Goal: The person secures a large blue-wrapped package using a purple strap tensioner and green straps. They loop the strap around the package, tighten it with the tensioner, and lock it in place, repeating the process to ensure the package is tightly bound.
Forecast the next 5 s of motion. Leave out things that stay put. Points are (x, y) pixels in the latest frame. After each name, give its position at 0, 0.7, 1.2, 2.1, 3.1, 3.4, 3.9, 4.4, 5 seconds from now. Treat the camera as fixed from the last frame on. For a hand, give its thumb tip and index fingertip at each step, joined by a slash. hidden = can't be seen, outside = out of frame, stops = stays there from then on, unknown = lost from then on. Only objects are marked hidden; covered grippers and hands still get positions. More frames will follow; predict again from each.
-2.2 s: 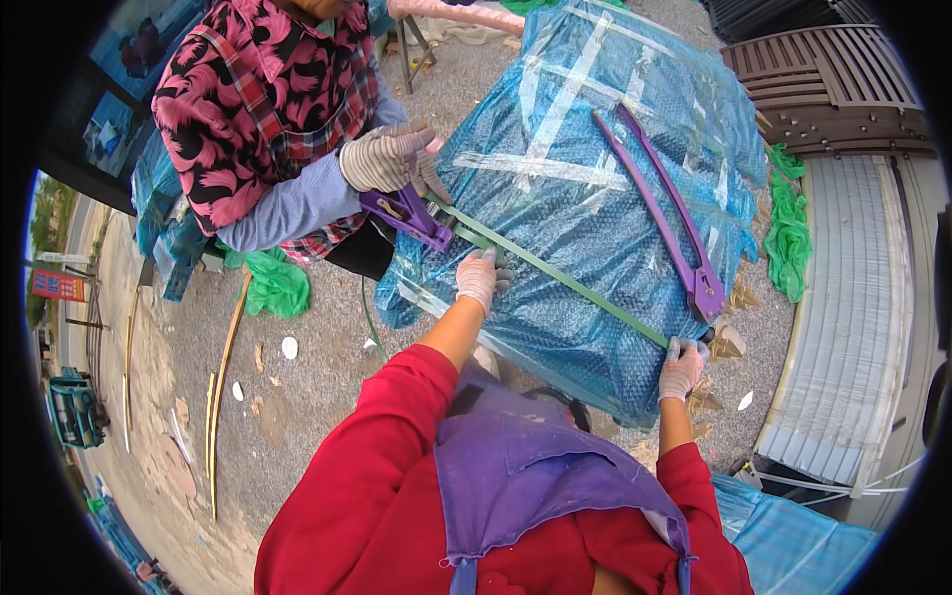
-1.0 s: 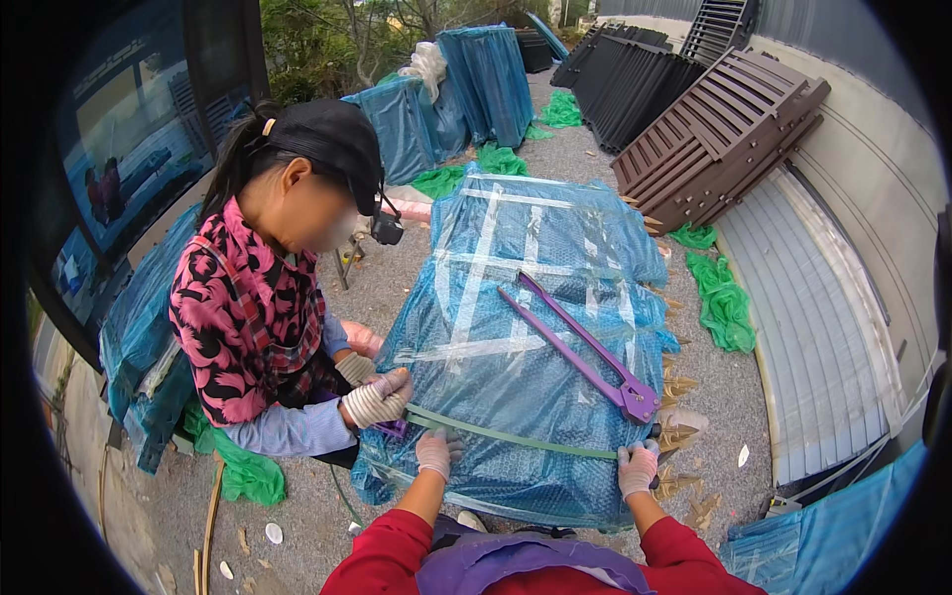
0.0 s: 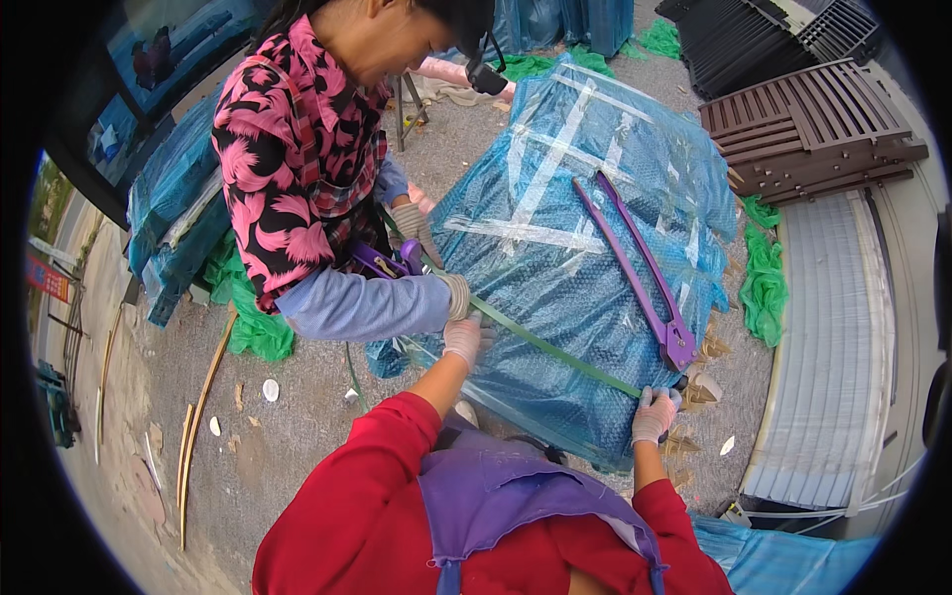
green plastic strap: (543, 345) (549, 349) (539, 342) (535, 335) (460, 309) (467, 300) (461, 306) (451, 313) (446, 312)
left hand: (478, 311)/(481, 315) (478, 311)/(480, 313) (476, 314)/(481, 310) (476, 313)/(481, 313) (470, 324)/(471, 327) (481, 322)/(479, 327) (482, 325)/(483, 337) (468, 341)/(470, 338) (457, 338)/(463, 338)
right hand: (646, 390)/(654, 394) (648, 388)/(654, 392) (648, 387)/(656, 391) (631, 386)/(644, 388) (476, 304)/(472, 305) (468, 299)/(471, 299) (464, 307)/(464, 306) (460, 308)/(460, 307) (456, 306)/(458, 308)

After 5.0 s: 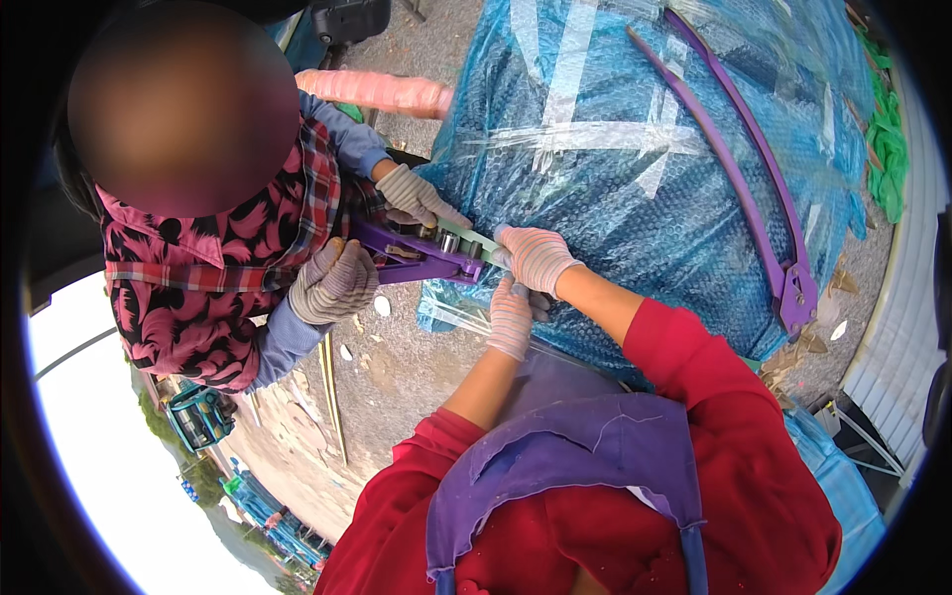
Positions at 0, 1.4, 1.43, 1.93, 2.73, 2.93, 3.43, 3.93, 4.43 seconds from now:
green plastic strap: (497, 253) (484, 253) (485, 252) (523, 265) (574, 271) (580, 269) (580, 273) (650, 306) (656, 299)
left hand: (520, 276)/(528, 272) (518, 280)/(523, 264) (520, 279)/(524, 264) (522, 279)/(531, 266) (517, 244)/(530, 242) (526, 244)/(528, 239) (497, 234)/(506, 235) (494, 231)/(499, 230) (495, 225)/(504, 227)
right hand: (503, 252)/(508, 249) (506, 266)/(501, 257) (507, 267)/(500, 257) (534, 269)/(522, 258) (601, 293)/(589, 274) (603, 291)/(591, 272) (605, 301)/(599, 287) (750, 357)/(766, 351) (748, 357)/(752, 358)

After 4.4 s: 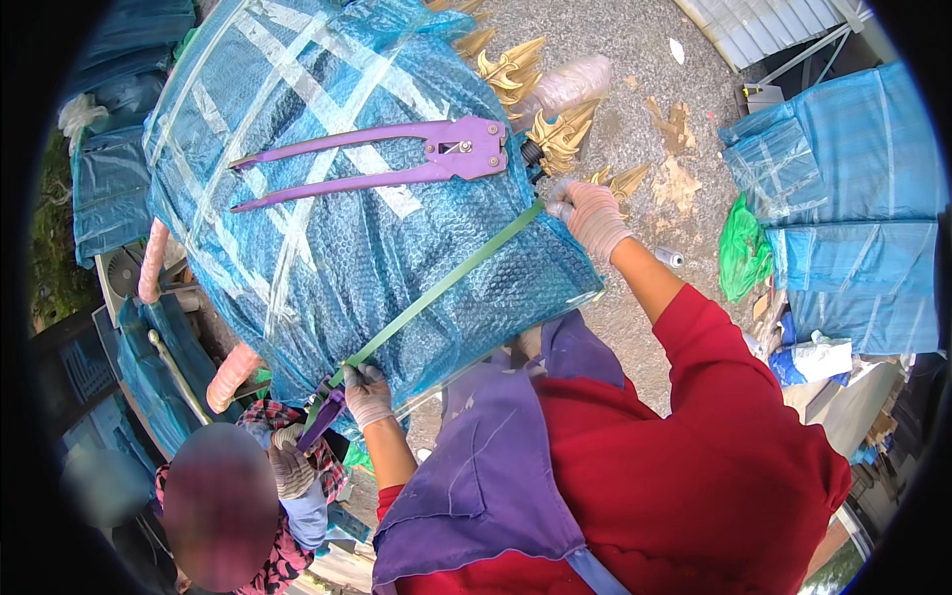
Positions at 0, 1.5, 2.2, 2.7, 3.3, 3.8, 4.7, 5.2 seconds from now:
green plastic strap: (446, 283) (432, 296) (422, 285) (397, 288) (375, 319) (362, 341) (369, 337) (368, 327)
left hand: (341, 366)/(345, 361) (369, 353)/(374, 346) (369, 328)/(370, 320) (361, 306)/(373, 299) (372, 303)/(368, 294) (402, 303)/(394, 290) (380, 316)/(386, 310) (388, 298)/(383, 289)
right hand: (551, 211)/(561, 203) (543, 217)/(544, 189) (537, 175)/(538, 145) (377, 274)/(373, 268) (359, 353)/(352, 351) (349, 373)/(337, 365) (356, 351)/(351, 350) (355, 344)/(350, 345)

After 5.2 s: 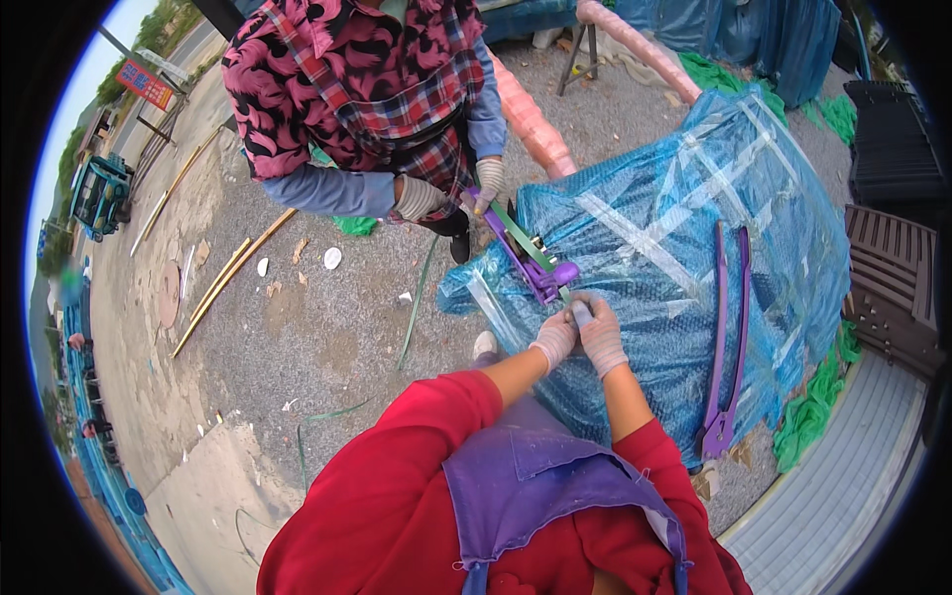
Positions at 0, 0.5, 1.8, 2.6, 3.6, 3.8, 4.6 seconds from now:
green plastic strap: (571, 305) (570, 304) (570, 303) (586, 336) (592, 343) (594, 347) (599, 351)
small metal strap seal: hidden hidden hidden (592, 272) (606, 295) (593, 321) (597, 321)
right hand: (579, 305)/(574, 295) (573, 310)/(570, 300) (569, 317)/(565, 306) (623, 292)/(624, 284) (598, 300)/(600, 294) (595, 314)/(591, 310) (601, 317)/(592, 310)

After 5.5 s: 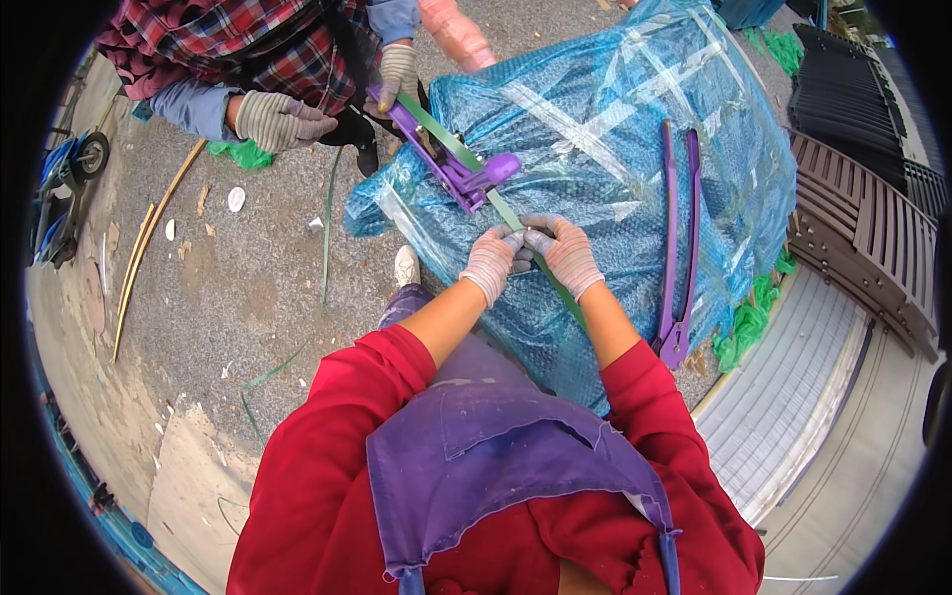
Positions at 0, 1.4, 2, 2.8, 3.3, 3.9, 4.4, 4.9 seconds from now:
green plastic strap: (535, 253) (537, 252) (538, 250) (544, 259) (543, 260) (524, 242) (437, 153) (542, 299)
small metal strap seal: (528, 234) (523, 218) (521, 218) (511, 217) (508, 217) (509, 218) (504, 217) (500, 216)
left hand: (521, 233)/(523, 228) (520, 234)/(523, 231) (521, 233)/(525, 232) (526, 234)/(526, 238) (528, 240)/(526, 240) (526, 241)/(518, 237) (514, 240)/(519, 239) (498, 229)/(512, 230)
right hand: (531, 236)/(528, 221) (530, 216)/(516, 202) (520, 213)/(519, 213) (521, 218)/(525, 211) (513, 224)/(519, 211) (518, 228)/(519, 220) (503, 224)/(505, 220) (501, 228)/(506, 230)

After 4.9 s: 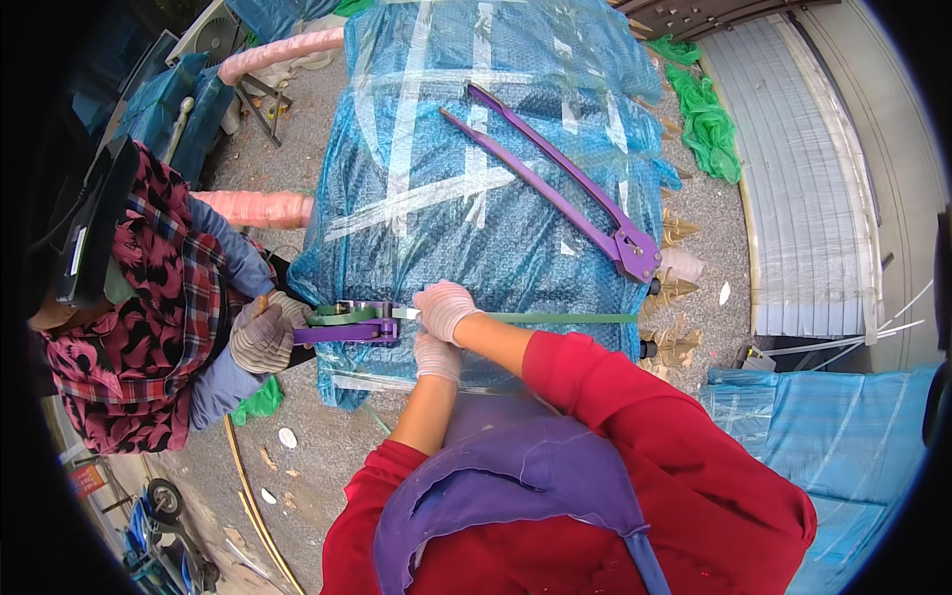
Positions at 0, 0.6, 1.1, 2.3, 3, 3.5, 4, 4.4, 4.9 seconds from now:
long-handled purple strap crimper: (565, 186) (545, 168) (551, 181) (736, 259) (433, 533) (401, 330) (408, 314) (412, 311) (421, 306)
green plastic strap: (513, 317) (493, 321) (484, 318) (480, 311) stops
left hand: (427, 313)/(437, 302) (429, 319)/(434, 321) (430, 318)/(429, 316) (753, 370)/(718, 270) outside (343, 575)/(361, 567) (354, 573)/(364, 562) (350, 569)/(365, 558) outside
right hand: (420, 317)/(428, 311) (546, 179)/(559, 152) (546, 206)/(554, 143) (622, 374)/(659, 244) (642, 9)/(614, 46) (431, 48)/(410, 76) (403, 66)/(402, 104) (403, 69)/(396, 103) (398, 64)/(392, 90)

